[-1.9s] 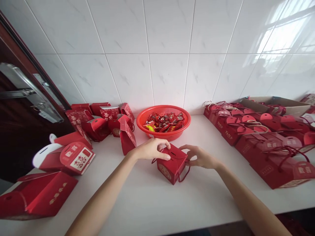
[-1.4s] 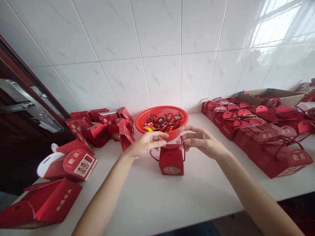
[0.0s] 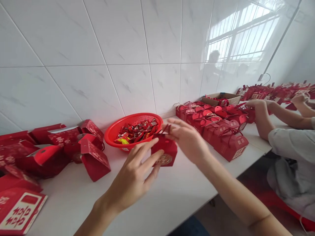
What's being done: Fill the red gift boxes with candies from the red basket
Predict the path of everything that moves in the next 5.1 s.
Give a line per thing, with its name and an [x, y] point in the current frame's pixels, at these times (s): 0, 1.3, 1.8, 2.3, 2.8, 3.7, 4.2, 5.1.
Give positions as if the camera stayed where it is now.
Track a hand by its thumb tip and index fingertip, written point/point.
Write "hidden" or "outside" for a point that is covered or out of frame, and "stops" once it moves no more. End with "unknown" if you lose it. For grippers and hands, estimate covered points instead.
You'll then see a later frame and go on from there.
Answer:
red gift box with white double-happiness label: [17, 208] [17, 208] [17, 208] [16, 215] [134, 181] [147, 172] [146, 168] [145, 168]
left hand: [156, 163]/[166, 151] [134, 182]/[140, 176] [69, 177]/[76, 171] [16, 207]/[25, 197] [125, 169]/[136, 165] [150, 162]/[149, 160] [141, 157]/[135, 156] [134, 140]/[135, 139]

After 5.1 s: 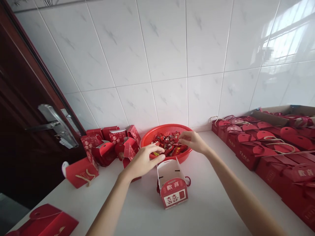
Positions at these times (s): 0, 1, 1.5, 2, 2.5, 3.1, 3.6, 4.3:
red and gold snack packet: hidden [170, 136] [174, 135] [178, 132] stops
left hand: [166, 155]/[166, 153] [169, 134]/[168, 138] [169, 140]/[169, 139] [173, 157]/[177, 149] [166, 148]/[167, 140] [171, 158]/[176, 154] unknown
right hand: [179, 140]/[178, 141] [173, 138]/[177, 136] [173, 136]/[176, 136] [177, 132]/[178, 133] stops

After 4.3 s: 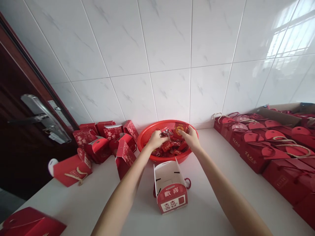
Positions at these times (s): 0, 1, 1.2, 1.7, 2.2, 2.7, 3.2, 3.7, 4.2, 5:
small dark red wrapped candy: hidden hidden hidden hidden hidden hidden [166, 133] [164, 134] [171, 129] [171, 128]
left hand: [171, 138]/[167, 139] [170, 132]/[164, 137] [167, 128]/[164, 135] [168, 135]/[166, 140] [173, 146]/[173, 144] [171, 132]/[171, 134] [165, 134]/[167, 130] [167, 131]/[164, 128] [172, 146]/[172, 148] [166, 136]/[167, 133]
right hand: [179, 130]/[181, 130] [176, 130]/[176, 129] [176, 130]/[176, 129] [176, 131]/[179, 130] [178, 130]/[180, 129] [172, 134]/[174, 130] [175, 131]/[177, 129] [173, 136]/[174, 131] [176, 130]/[178, 129] [177, 130]/[179, 127]

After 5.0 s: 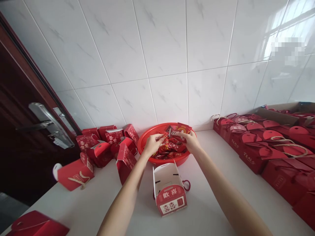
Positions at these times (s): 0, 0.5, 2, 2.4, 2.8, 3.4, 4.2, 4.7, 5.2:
red gift box with white double-happiness label: [169, 192] [169, 192] [166, 190] [164, 191] [165, 191] [165, 190] [165, 195] [165, 198] [168, 198]
red and gold snack packet: [184, 130] [181, 133] [162, 151] [161, 167] [163, 181] hidden hidden hidden hidden
small orange-red wrapped candy: [166, 142] [167, 169] hidden hidden hidden hidden hidden hidden hidden
left hand: [166, 138]/[166, 136] [163, 164]/[167, 159] [147, 180]/[155, 173] [146, 178]/[156, 174] [146, 178]/[157, 169] [157, 174]/[159, 169] [163, 192]/[168, 188] [163, 197]/[166, 185] [168, 208]/[171, 181]
right hand: [175, 133]/[178, 130] [173, 136]/[173, 132] [157, 165]/[161, 156] [165, 172]/[162, 169] [166, 173]/[159, 169] [174, 166]/[171, 166] [167, 186]/[169, 182] [166, 196]/[164, 186] [167, 193]/[164, 189]

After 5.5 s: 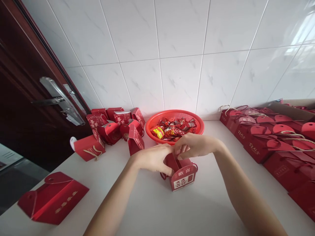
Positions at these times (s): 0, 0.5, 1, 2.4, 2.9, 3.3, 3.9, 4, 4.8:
red gift box with white double-happiness label: [180, 172] [182, 172] [182, 170] [182, 171] [182, 172] [184, 174] [173, 171] [174, 168] [189, 166]
left hand: [174, 175]/[182, 160] [176, 168]/[185, 154] [190, 165]/[182, 152] [180, 161]/[180, 157] [181, 161]/[180, 158] [173, 161]/[176, 146] [171, 154]/[177, 140] [172, 155]/[180, 142] [183, 159]/[182, 156]
right hand: [180, 159]/[178, 159] [186, 154]/[185, 152] [190, 155]/[186, 151] [193, 160]/[195, 165] [199, 158]/[197, 159] [180, 154]/[183, 156] [172, 152]/[178, 155] [171, 151]/[176, 152] [188, 146]/[189, 150]

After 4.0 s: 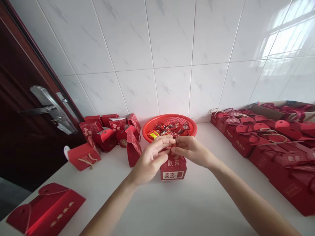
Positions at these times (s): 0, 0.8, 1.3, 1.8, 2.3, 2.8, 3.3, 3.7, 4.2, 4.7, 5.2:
red gift box with white double-happiness label: [173, 165] [186, 164] [191, 165] [208, 151] [206, 157] [244, 138] outside outside [262, 157] [249, 158] [255, 164]
left hand: [170, 154]/[177, 142] [180, 158]/[179, 156] [184, 161]/[181, 148] [186, 171]/[188, 163] [186, 173]/[190, 169] [186, 173]/[190, 169] [187, 172]/[191, 169] [187, 172]/[190, 169] [186, 173]/[191, 170] [186, 174]/[192, 171] [186, 177]/[192, 173]
right hand: [169, 150]/[173, 152] [184, 146]/[185, 149] [194, 146]/[197, 147] [212, 132]/[217, 136] [212, 139]/[214, 142] [262, 115]/[259, 118] outside outside [278, 127]/[284, 133] [259, 141]/[265, 144] [261, 145]/[273, 146]

